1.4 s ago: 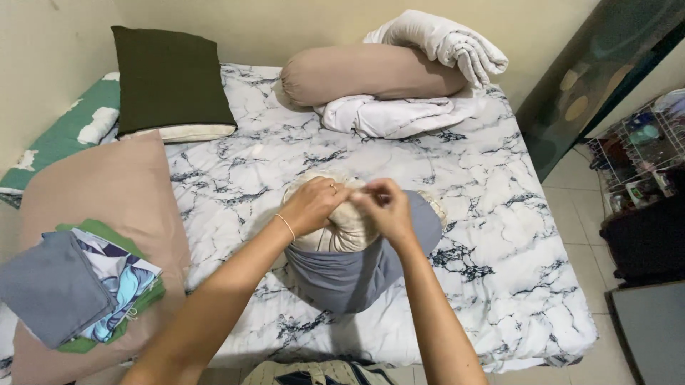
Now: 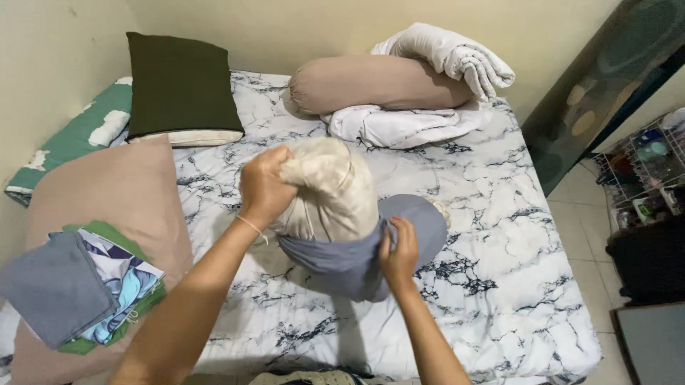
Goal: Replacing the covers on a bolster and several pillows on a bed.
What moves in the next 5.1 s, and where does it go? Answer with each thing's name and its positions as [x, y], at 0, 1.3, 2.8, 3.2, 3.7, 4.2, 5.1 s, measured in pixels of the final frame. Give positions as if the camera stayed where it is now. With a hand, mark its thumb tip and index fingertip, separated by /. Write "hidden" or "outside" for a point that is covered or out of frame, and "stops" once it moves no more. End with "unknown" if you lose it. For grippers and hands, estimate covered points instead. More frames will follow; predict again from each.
cream bolster: [337, 209] [348, 192] [307, 259] [255, 270] [252, 275] [253, 254] [288, 242]
grey-blue bolster cover: [364, 257] [404, 240] [373, 255] [355, 257] [348, 261] [350, 240] [385, 231]
left hand: [298, 173]/[290, 163] [316, 126]/[304, 111] [233, 170]/[215, 168] [273, 293]/[267, 250] [263, 271]/[267, 273] [255, 228]/[259, 227] [297, 260]/[304, 250]
right hand: [387, 229]/[393, 221] [329, 250]/[331, 229] [370, 276]/[374, 260] [342, 280]/[346, 271] [368, 254]/[388, 238] [406, 215]/[401, 219] [356, 231]/[373, 220]

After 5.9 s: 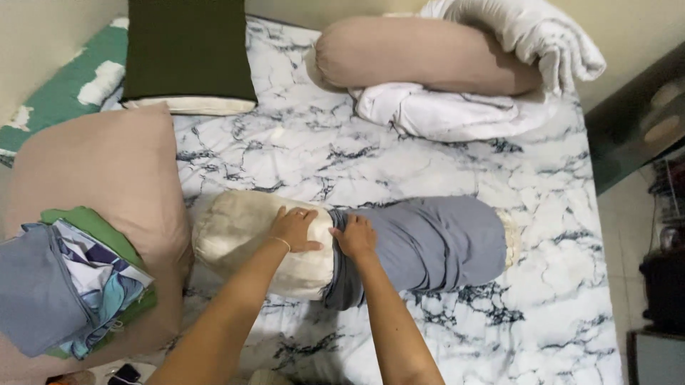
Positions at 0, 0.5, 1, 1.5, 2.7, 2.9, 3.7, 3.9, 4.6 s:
cream bolster: [305, 255] [302, 260] [350, 247] [328, 246] [332, 263] [338, 264] [331, 260] [335, 236] [312, 252]
grey-blue bolster cover: [417, 246] [415, 250] [460, 259] [433, 263] [442, 295] [443, 296] [455, 292] [454, 272] [423, 264]
left hand: [320, 248]/[314, 213] [319, 243]/[311, 242] [324, 236]/[309, 233] [338, 242]/[340, 213] [339, 280]/[337, 273] [348, 268]/[338, 257] [351, 244]/[343, 236] [350, 224]/[354, 220] [329, 267]/[338, 235]
right hand: [329, 230]/[350, 218] [351, 223]/[353, 221] [465, 243]/[469, 236] [393, 272]/[394, 267] [454, 253]/[457, 249] [439, 256]/[455, 246] [439, 334]/[447, 315] [444, 296]/[446, 292] [367, 249]/[383, 249]

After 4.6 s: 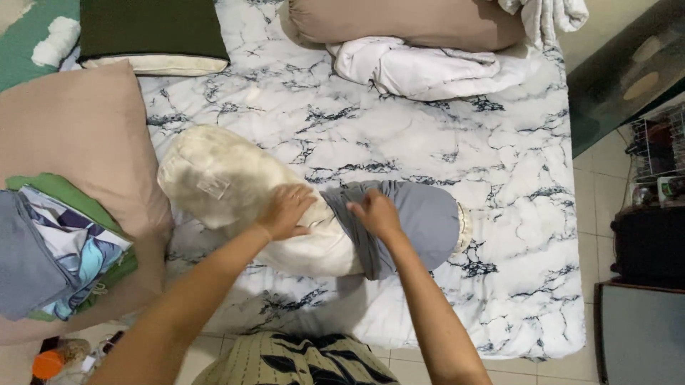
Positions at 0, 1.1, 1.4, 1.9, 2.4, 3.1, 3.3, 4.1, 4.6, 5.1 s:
cream bolster: [289, 219] [272, 208] [268, 200] [283, 193] [303, 167] [285, 167] [283, 152] [289, 173] [295, 159] [287, 137]
grey-blue bolster cover: [401, 227] [391, 245] [392, 230] [383, 262] [384, 256] [380, 268] [382, 253] [423, 247] [363, 261] [368, 275]
left hand: [307, 233]/[315, 201] [266, 210]/[266, 201] [308, 242]/[316, 218] [303, 249]/[311, 206] [313, 225]/[334, 203] [325, 170]/[325, 171] [300, 109]/[297, 109] [270, 142]/[271, 140] [348, 207]/[365, 203] [286, 109]/[288, 108]
right hand: [346, 214]/[362, 214] [405, 218]/[422, 198] [347, 268]/[337, 245] [362, 250]/[363, 239] [341, 256]/[345, 220] [362, 275]/[369, 265] [372, 277]/[391, 264] [446, 259]/[444, 256] [385, 253]/[389, 243] [389, 307]/[398, 301]

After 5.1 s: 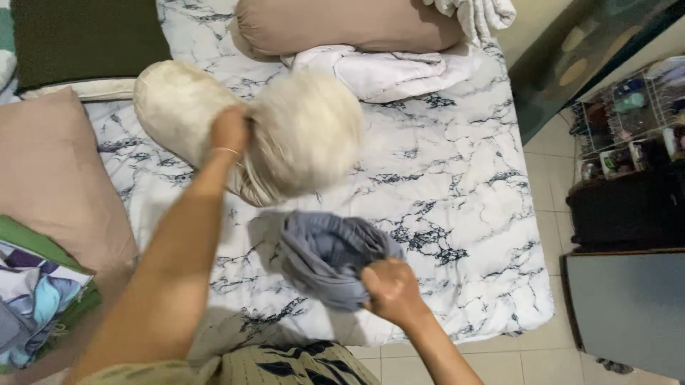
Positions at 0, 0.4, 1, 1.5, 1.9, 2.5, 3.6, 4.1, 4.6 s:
cream bolster: [252, 144] [268, 163] [262, 153] [262, 153] [262, 153] [262, 153] [275, 177] [282, 175] [437, 248]
grey-blue bolster cover: [337, 257] [434, 239] [345, 219] [383, 308] [465, 351] [455, 377] [456, 371] stops
left hand: [243, 112]/[246, 112] [290, 203]/[295, 199] [350, 219]/[356, 220] [419, 373]/[429, 348] outside/[491, 384] outside/[504, 365] [282, 235]/[254, 224] [276, 192]/[284, 210] [375, 168]/[380, 161]
right hand: [363, 288]/[370, 280] [457, 223]/[467, 217] [351, 313]/[372, 264] [446, 334]/[453, 318] outside outside [360, 285]/[396, 245] [414, 257]/[417, 238] outside

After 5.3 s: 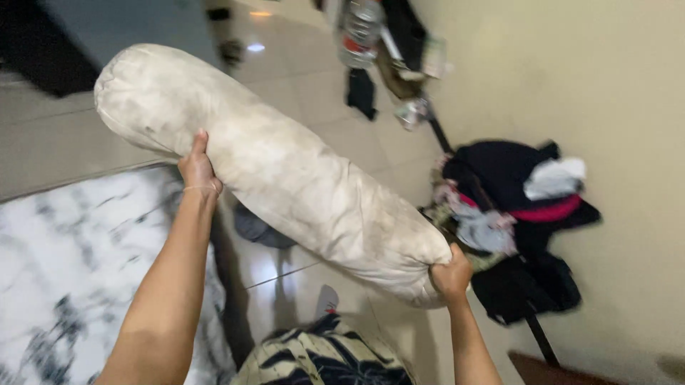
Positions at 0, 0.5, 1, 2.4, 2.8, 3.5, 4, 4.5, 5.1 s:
cream bolster: [278, 171] [368, 177] [399, 198] [399, 198] hidden hidden hidden hidden hidden
left hand: [203, 130]/[206, 130] [338, 106]/[336, 107] [366, 88]/[348, 86] [167, 209]/[156, 217] outside outside outside outside outside
right hand: [439, 260]/[442, 255] [504, 288]/[516, 279] [498, 278]/[520, 274] [323, 168]/[315, 146] [203, 290]/[171, 276] outside outside outside outside

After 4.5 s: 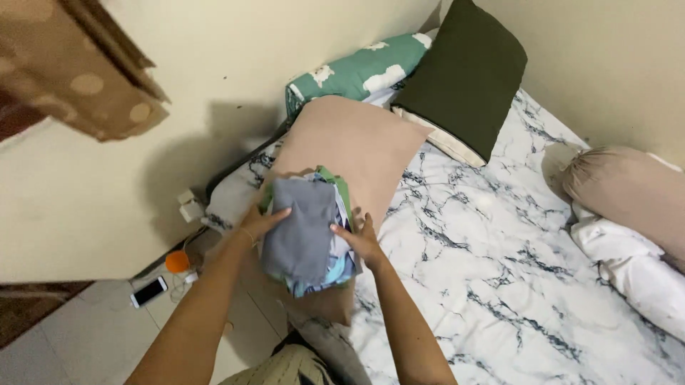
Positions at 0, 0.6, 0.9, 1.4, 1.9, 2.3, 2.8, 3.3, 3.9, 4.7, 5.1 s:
stack of folded covers: [308, 230] [305, 231] [289, 218] [246, 174] [294, 222] stops
pillow in dusty-pink pillowcase: [342, 176] [342, 176] [344, 190] [359, 216] [550, 324] [391, 295] [380, 299] [394, 300] [444, 337] [410, 295] [414, 297]
left hand: [289, 211]/[261, 203] [293, 216]/[297, 213] [275, 196]/[279, 187] [229, 155]/[232, 145] [269, 179]/[268, 154] [394, 287]/[384, 285] [327, 309]/[324, 267] [398, 279]/[402, 261] [462, 357]/[471, 323] [366, 274]/[385, 263] [342, 257]/[365, 238]
right hand: [334, 228]/[370, 216] [329, 226]/[328, 224] [342, 257]/[349, 270] [411, 261]/[412, 283] [536, 339]/[563, 363] [354, 311]/[357, 308] [342, 364]/[355, 352] [378, 359]/[406, 328] [459, 351]/[464, 352] [400, 294]/[403, 287] [383, 319]/[397, 304]

